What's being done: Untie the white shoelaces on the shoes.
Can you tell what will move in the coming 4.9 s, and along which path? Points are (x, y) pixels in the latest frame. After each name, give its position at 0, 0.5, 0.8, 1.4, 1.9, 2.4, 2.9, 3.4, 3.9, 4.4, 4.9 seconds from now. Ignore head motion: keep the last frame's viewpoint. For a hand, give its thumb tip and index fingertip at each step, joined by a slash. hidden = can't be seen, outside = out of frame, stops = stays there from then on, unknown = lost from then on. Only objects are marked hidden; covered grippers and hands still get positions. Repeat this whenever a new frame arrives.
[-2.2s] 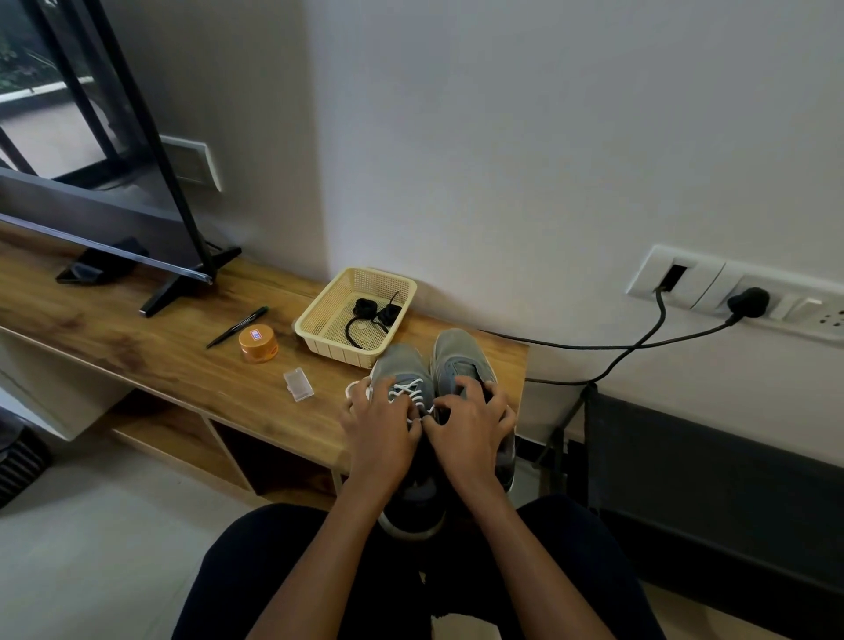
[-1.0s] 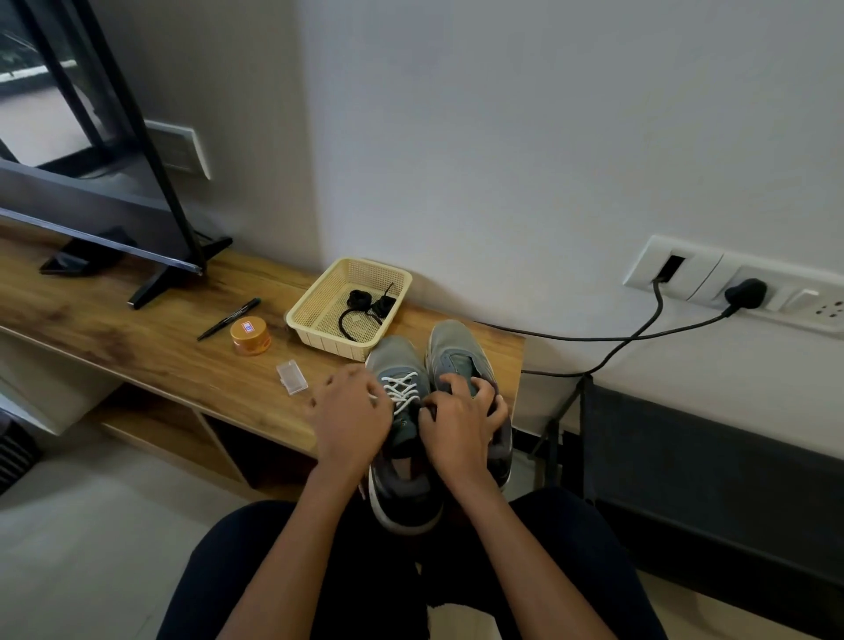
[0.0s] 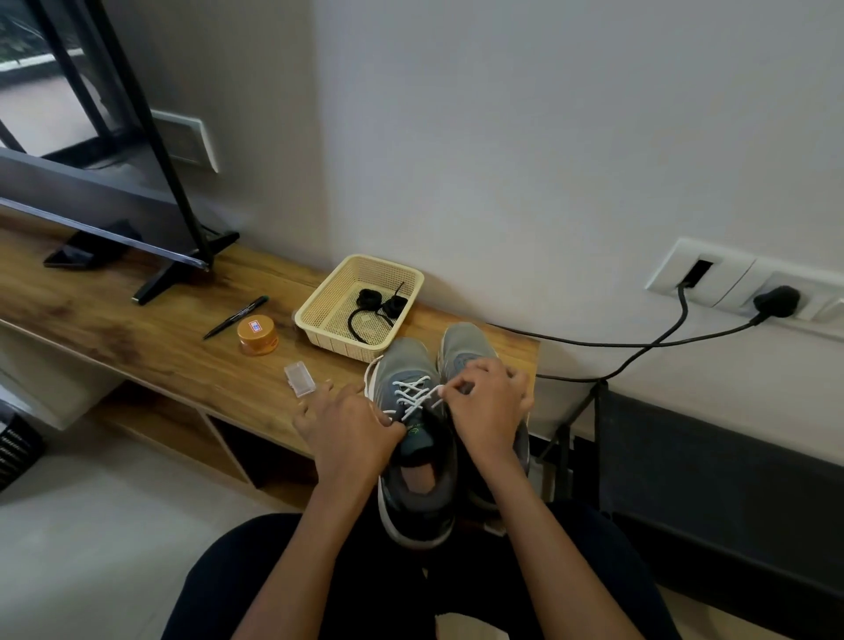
left hand: (395, 422)/(387, 419) (394, 420)/(389, 423) (391, 421)/(386, 423) (395, 420)/(392, 424) (398, 418)/(389, 422) (426, 420)/(418, 384) (422, 403)/(417, 399) (412, 400)/(417, 372) (425, 409)/(420, 382) (381, 369)/(385, 372) (345, 357)/(330, 336)
right hand: (446, 381)/(448, 385) (420, 424)/(416, 414) (431, 393)/(432, 392) (418, 436)/(418, 429) (427, 417)/(421, 417) (473, 379)/(484, 352) (437, 408)/(442, 406) (438, 408)/(445, 408) stops

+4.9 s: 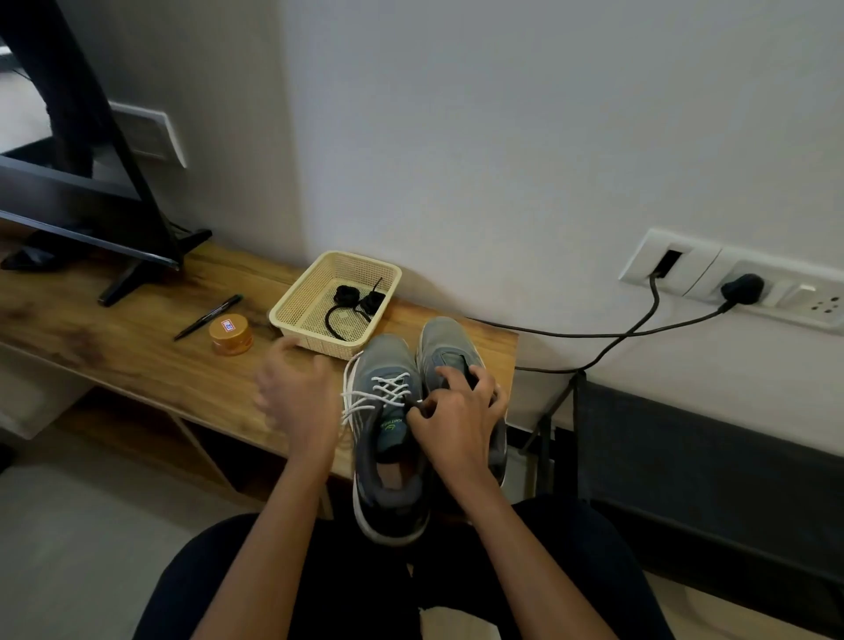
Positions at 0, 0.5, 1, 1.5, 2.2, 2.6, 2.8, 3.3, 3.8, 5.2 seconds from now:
left hand: (319, 354)/(302, 333) (398, 403)/(397, 399) (391, 400)/(385, 408) (380, 405)/(361, 401) (372, 411)/(352, 411) (377, 411)/(362, 416) (384, 413)/(359, 424) (383, 425)/(363, 421) (376, 416)/(364, 416) (372, 414)/(371, 407)
right hand: (416, 404)/(422, 408) (414, 401)/(420, 403) (413, 409)/(422, 411) (391, 391)/(388, 381) (430, 370)/(420, 366) (380, 398)/(376, 395) (398, 376)/(394, 376) (425, 366)/(410, 359) (387, 394)/(381, 393) (376, 405)/(381, 398)

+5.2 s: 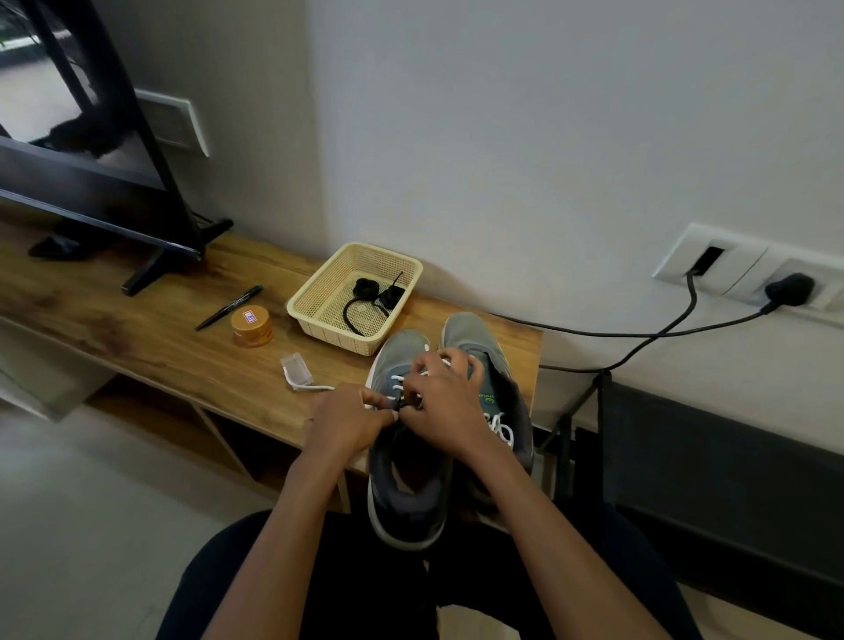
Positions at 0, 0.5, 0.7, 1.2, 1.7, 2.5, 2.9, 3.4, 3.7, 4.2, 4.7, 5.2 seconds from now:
white shoelace: (398, 388) (417, 387) (423, 386) (425, 384) (415, 382) (417, 384) (416, 384) (425, 384) (410, 379) (406, 384) (417, 383) (421, 385)
left hand: (395, 411)/(394, 404) (404, 408)/(391, 381) (416, 400)/(410, 371) (410, 387)/(415, 380) (392, 370)/(393, 350) (397, 362)/(393, 362) (388, 361)/(383, 331) (418, 388)/(421, 377) (377, 353)/(375, 351) (341, 344)/(336, 322) (420, 393)/(417, 384) (415, 389)/(417, 381)
right hand: (399, 402)/(404, 394) (488, 339)/(485, 341) (484, 348)/(483, 341) (413, 390)/(430, 385) (424, 387)/(441, 387) (422, 384)/(445, 389) (425, 385)/(441, 388) (420, 390)/(434, 397) (430, 389)/(438, 397) (427, 388)/(439, 392) (422, 399)/(433, 385) (426, 398)/(432, 389)

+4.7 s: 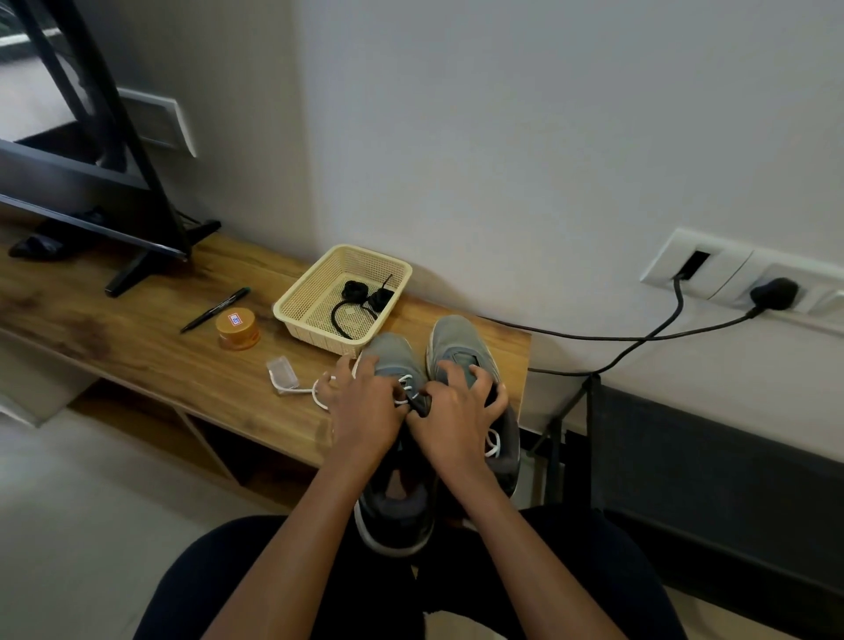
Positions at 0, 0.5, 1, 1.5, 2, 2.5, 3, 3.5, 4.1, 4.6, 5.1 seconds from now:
white shoelace: (404, 387) (408, 389) (408, 389) (397, 386) (387, 388) (380, 390) (382, 394) (405, 389) (388, 392) (402, 390) (389, 392)
left hand: (406, 396)/(404, 387) (402, 393)/(404, 384) (399, 391)/(404, 387) (379, 385)/(386, 390) (393, 406)/(370, 418) (394, 417)/(368, 413) (398, 416)/(359, 421) (389, 412)/(350, 406) (386, 410)/(349, 405) (390, 410)/(350, 407) (389, 410)/(383, 396)
right hand: (408, 403)/(420, 388) (412, 402)/(419, 392) (419, 399)/(422, 393) (417, 399)/(422, 386) (402, 381)/(401, 370) (399, 370)/(398, 369) (398, 399)/(392, 390) (480, 342)/(475, 347) (403, 389)/(398, 388) (438, 365)/(433, 336) (392, 399)/(389, 393)

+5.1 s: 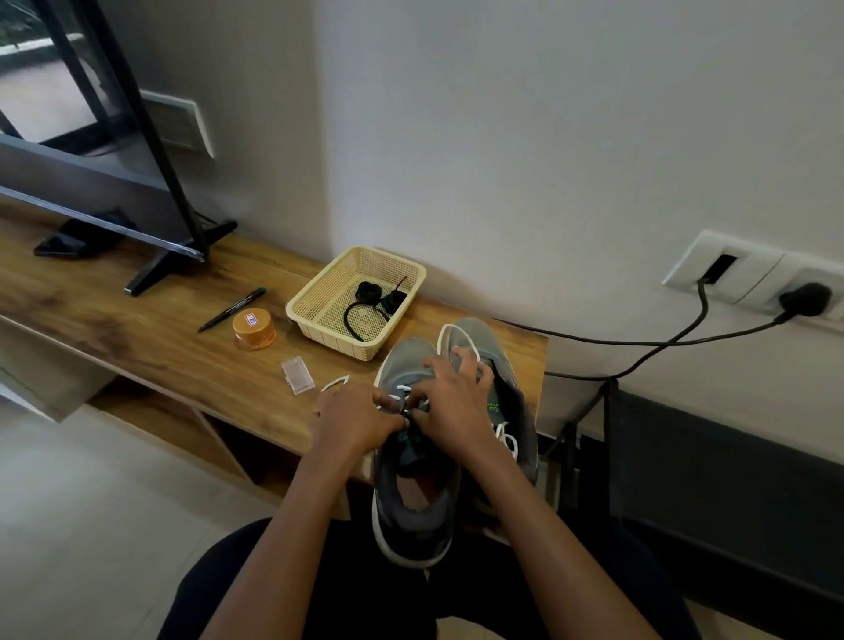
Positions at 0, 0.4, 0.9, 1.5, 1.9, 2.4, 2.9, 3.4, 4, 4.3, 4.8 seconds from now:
white shoelace: (405, 395) (407, 392) (430, 390) (428, 385) (430, 390) (423, 388) (424, 393) (432, 391) (421, 393) (431, 395) (429, 397)
left hand: (406, 413)/(399, 399) (402, 412)/(402, 400) (423, 393)/(422, 377) (410, 364)/(407, 369) (417, 383)/(422, 370) (403, 358)/(398, 359) (422, 387)/(425, 375) (424, 380)/(419, 374) (384, 361)/(381, 334) (426, 395)/(425, 381) (428, 397)/(432, 382)
right hand: (408, 402)/(405, 396) (423, 394)/(415, 393) (493, 351)/(494, 340) (440, 389)/(449, 392) (437, 390)/(454, 394) (442, 386)/(458, 397) (436, 387)/(449, 392) (435, 386)/(448, 392) (434, 394)/(450, 395) (427, 398)/(448, 392) (441, 400)/(444, 387)

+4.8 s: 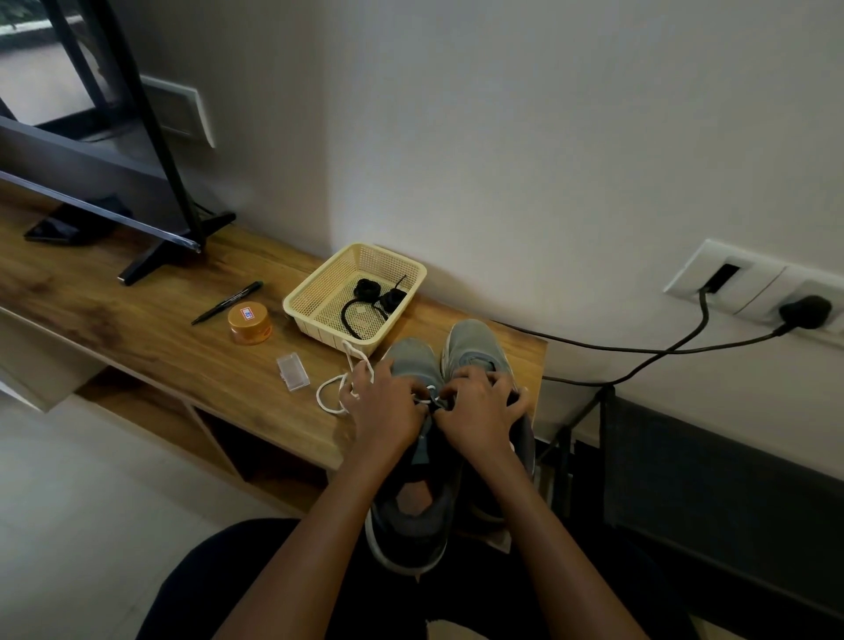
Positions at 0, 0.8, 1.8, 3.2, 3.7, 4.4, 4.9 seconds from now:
white shoelace: (427, 399) (429, 401) (404, 390) (419, 388) (396, 396) (416, 391) (396, 395)
left hand: (426, 398)/(430, 383) (422, 404)/(433, 384) (400, 388)/(379, 389) (393, 401)/(361, 399) (395, 400)/(359, 396) (395, 402)/(366, 408) (402, 395)/(373, 386)
right hand: (439, 401)/(442, 389) (454, 406)/(442, 396) (406, 388)/(405, 381) (494, 343)/(491, 342) (410, 398)/(406, 386) (469, 351)/(462, 331) (414, 384)/(412, 382)

